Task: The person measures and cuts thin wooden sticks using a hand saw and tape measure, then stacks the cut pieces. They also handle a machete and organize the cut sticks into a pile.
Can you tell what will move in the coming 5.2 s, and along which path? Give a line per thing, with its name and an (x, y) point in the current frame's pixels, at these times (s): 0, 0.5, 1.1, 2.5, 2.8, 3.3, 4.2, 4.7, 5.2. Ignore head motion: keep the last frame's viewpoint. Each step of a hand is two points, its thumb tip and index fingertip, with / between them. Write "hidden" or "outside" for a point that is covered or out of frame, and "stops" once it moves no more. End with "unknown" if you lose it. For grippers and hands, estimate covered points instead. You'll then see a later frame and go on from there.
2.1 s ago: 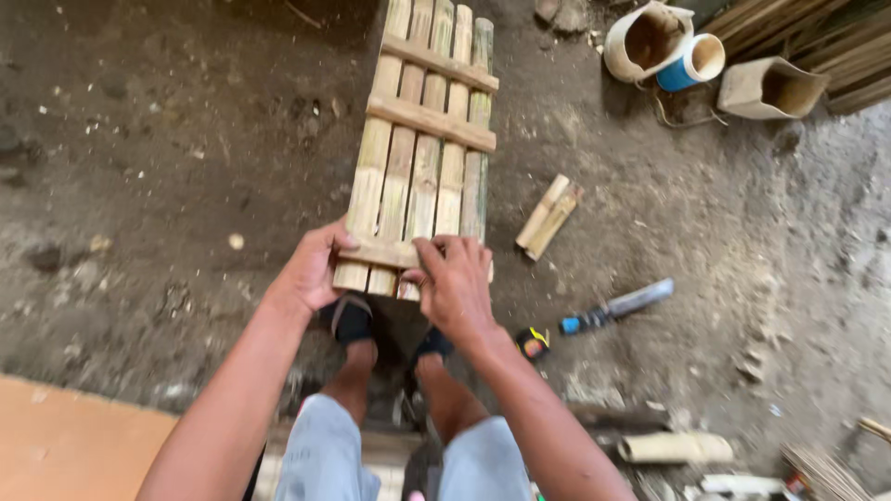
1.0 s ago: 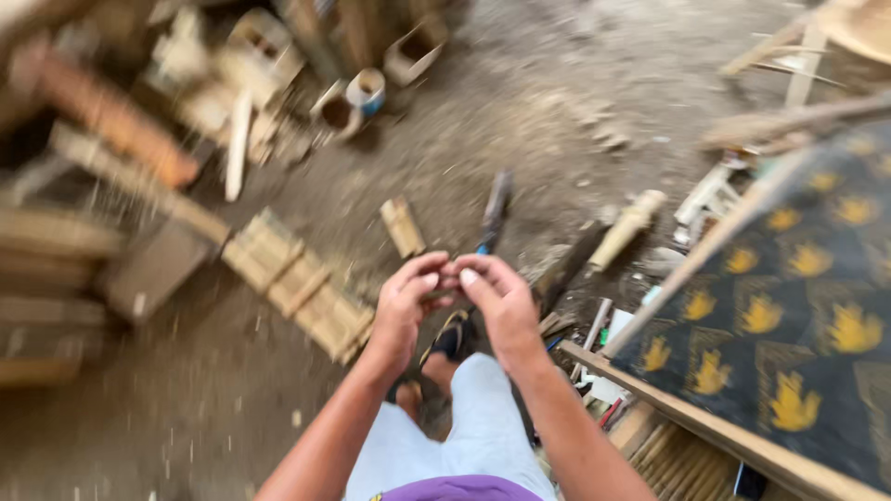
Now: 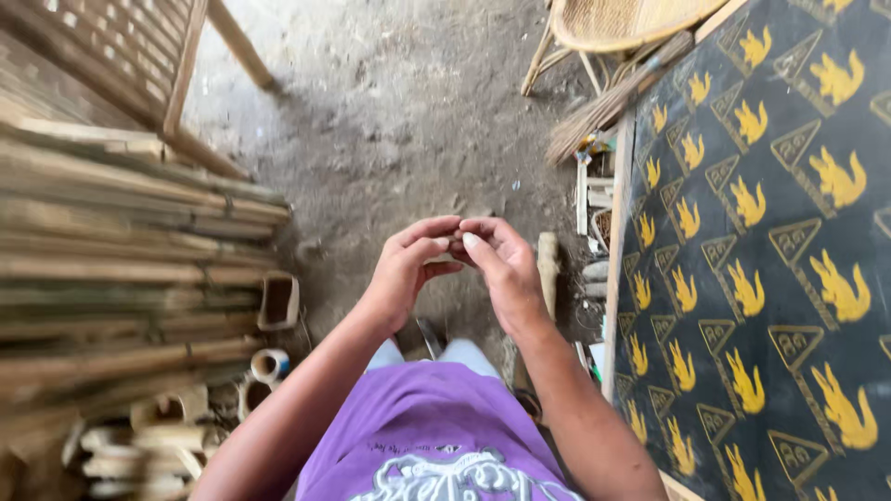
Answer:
left hand: (437, 245)/(456, 223) outside outside outside outside outside outside outside outside
right hand: (474, 242)/(465, 231) outside outside outside outside outside outside outside outside

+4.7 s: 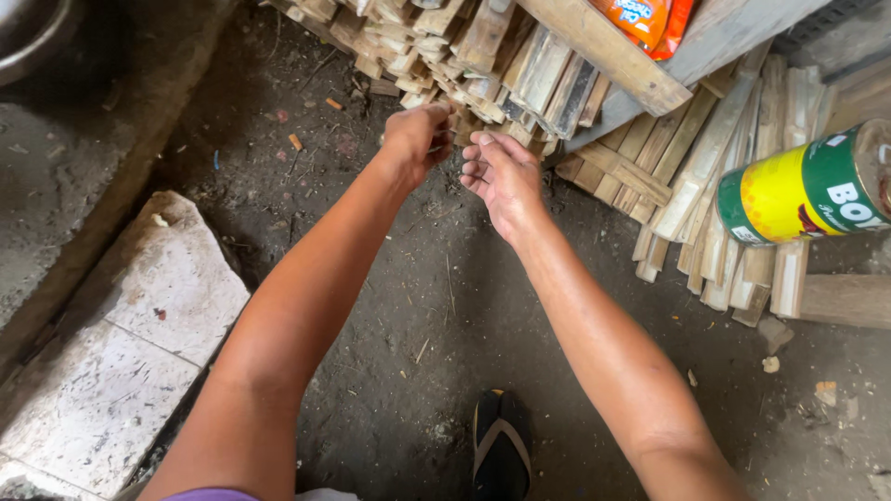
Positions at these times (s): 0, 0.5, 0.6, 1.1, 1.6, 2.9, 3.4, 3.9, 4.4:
long bamboo slat: hidden hidden hidden (413, 74) (358, 161) (316, 248) (281, 214) stops
long bamboo slat: hidden hidden hidden hidden hidden hidden hidden (411, 71) (398, 98)
left hand: (443, 109)/(447, 114) (405, 93)/(413, 98) (394, 83)/(407, 91) (403, 62)/(416, 86) (306, 226)/(309, 250) (335, 303)/(337, 317) (393, 120)/(403, 126) (397, 56)/(406, 60) (383, 131)/(386, 144)
right hand: (482, 139)/(473, 137) (432, 118)/(423, 115) (428, 115)/(419, 111) (431, 104)/(419, 106) (390, 140)/(383, 132) (317, 249)/(316, 244) (415, 112)/(408, 110) (425, 89)/(421, 91) (411, 104)/(407, 107)

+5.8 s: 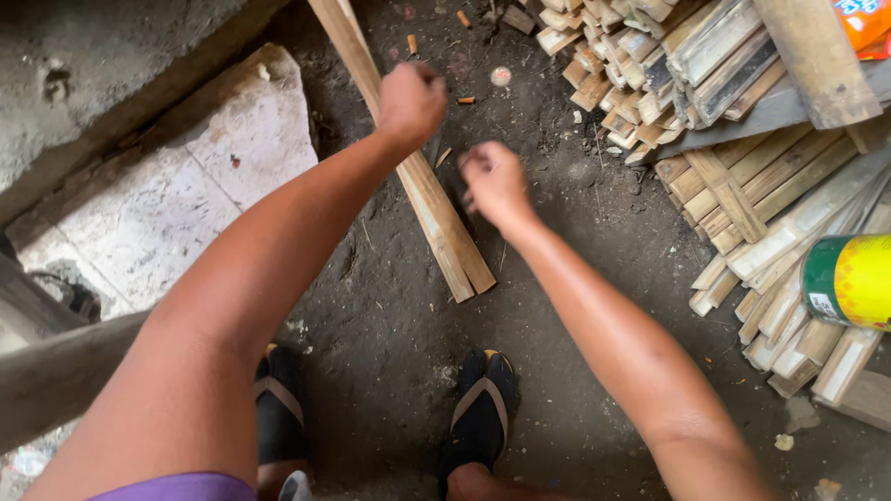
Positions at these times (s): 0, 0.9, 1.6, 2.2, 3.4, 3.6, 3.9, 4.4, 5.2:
long bamboo slat: hidden hidden hidden hidden (605, 92) (546, 135) (469, 205) (440, 253) (388, 136)
left hand: (439, 82)/(437, 79) outside (571, 90)/(572, 98) (586, 64)/(583, 77) (557, 93)/(558, 104) (547, 102)/(543, 112) (505, 169)/(504, 177) (455, 226)/(466, 242) (402, 103)/(375, 88)
right hand: (467, 161)/(467, 155) (557, 70)/(551, 71) (598, 116)/(590, 114) (610, 90)/(594, 87) (575, 112)/(559, 134) (473, 201)/(467, 204) (403, 279)/(408, 269) (396, 304)/(395, 306) (457, 173)/(457, 166)

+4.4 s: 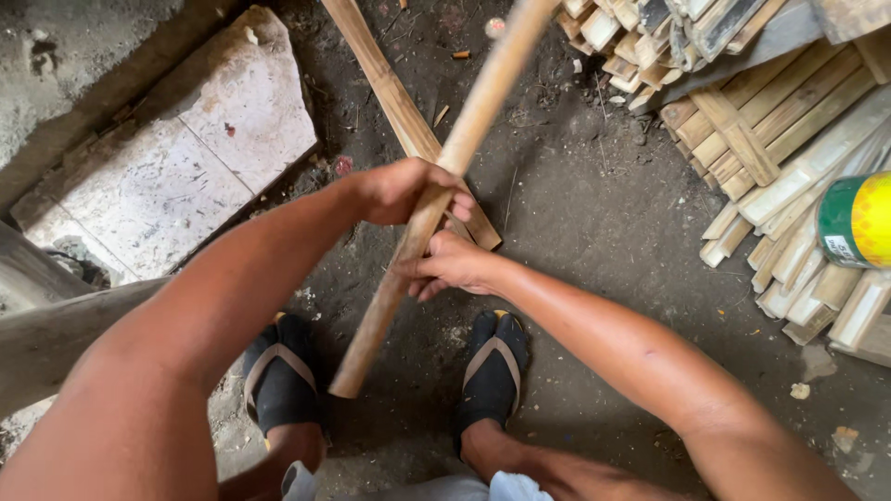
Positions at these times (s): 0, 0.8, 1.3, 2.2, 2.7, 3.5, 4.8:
long bamboo slat: (439, 192) (382, 110) stops
long bamboo slat: hidden hidden (580, 1) (509, 96) (395, 178) (366, 125) (366, 125)
left hand: (456, 177)/(467, 194) (394, 54)/(365, 39) (569, 17)/(567, 30) (432, 148)/(429, 153) (417, 121)/(414, 121) (509, 23)/(506, 22) (477, 154)/(444, 133)
right hand: (400, 260)/(399, 264) (455, 125)/(454, 119) (579, 60)/(572, 61) (479, 128)/(479, 134) (377, 296)/(380, 293) (523, 100)/(513, 100) (410, 213)/(414, 205)

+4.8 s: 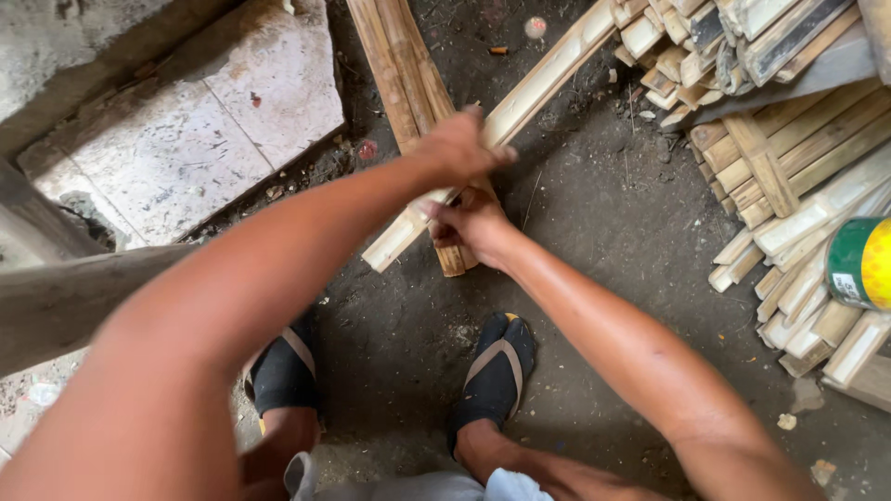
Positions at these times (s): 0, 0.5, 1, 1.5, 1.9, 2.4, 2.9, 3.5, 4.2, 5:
pair of long bamboo slats: (501, 128) (439, 181) (405, 194) (421, 125) hidden hidden hidden hidden hidden hidden
bundle of long bamboo slats: hidden hidden hidden (432, 144) (441, 130) (610, 155) hidden hidden hidden hidden
left hand: (505, 151)/(472, 127) (404, 235)/(401, 231) (385, 247)/(403, 247) (400, 150)/(377, 147) (453, 94)/(439, 114) (734, 11)/(639, 78) unknown
right hand: (431, 204)/(435, 197) (454, 178)/(451, 170) (422, 137)/(427, 148) (453, 95)/(468, 79) (442, 140)/(436, 120) (622, 155)/(613, 122) unknown

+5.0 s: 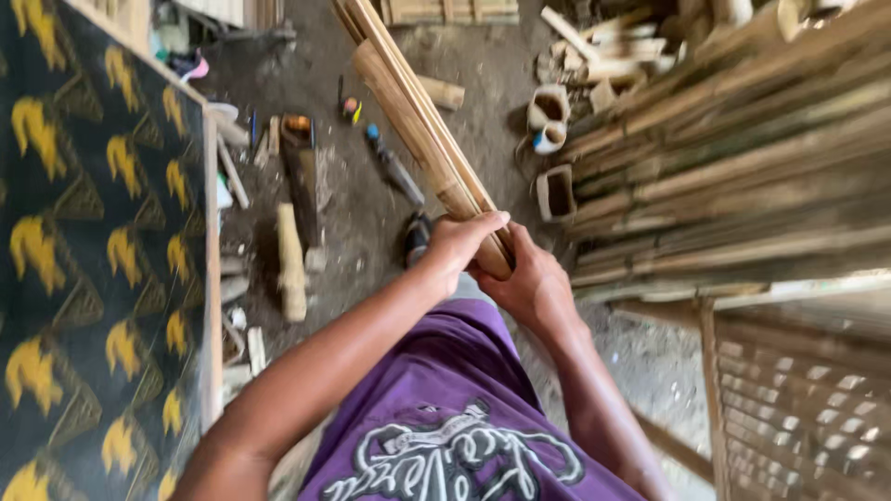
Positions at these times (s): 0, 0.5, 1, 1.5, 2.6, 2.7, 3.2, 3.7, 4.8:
bunch of short bamboo pieces: (440, 93) (440, 93) (440, 93) (440, 93) (440, 93) (440, 93) (440, 93) (444, 93) outside
bundle of long bamboo slats: (439, 153) outside outside (403, 53) (389, 99) (375, 121) (348, 161) stops
left hand: (500, 216)/(499, 222) outside outside (383, 40)/(387, 59) (379, 89)/(391, 100) (364, 113)/(374, 125) (344, 142)/(348, 150) (422, 58)/(420, 62) outside
right hand: (469, 271)/(501, 220) outside outside (369, 46)/(385, 64) (367, 79)/(379, 92) (353, 96)/(362, 112) (346, 136)/(351, 142) (423, 76)/(431, 92) outside

